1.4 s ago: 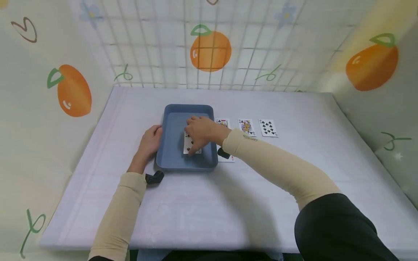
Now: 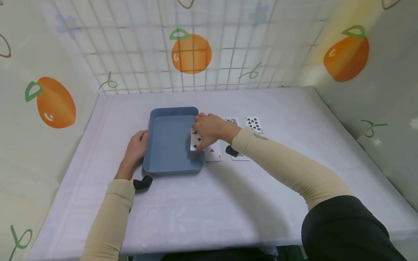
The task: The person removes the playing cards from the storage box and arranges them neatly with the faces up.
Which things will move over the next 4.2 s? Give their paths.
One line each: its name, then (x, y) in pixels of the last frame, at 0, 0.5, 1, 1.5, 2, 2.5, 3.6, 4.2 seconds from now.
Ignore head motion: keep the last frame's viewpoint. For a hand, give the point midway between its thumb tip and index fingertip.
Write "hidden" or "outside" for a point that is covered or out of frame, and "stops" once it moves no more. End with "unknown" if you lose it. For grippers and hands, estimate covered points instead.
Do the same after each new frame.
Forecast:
black-suit playing card: (199, 139) (211, 139) (221, 139) (231, 139) (239, 140) (248, 142) (261, 146) (261, 148)
right hand: (209, 140) (220, 139) (229, 141) (239, 141) (247, 142) (255, 144) (269, 148) (270, 150)

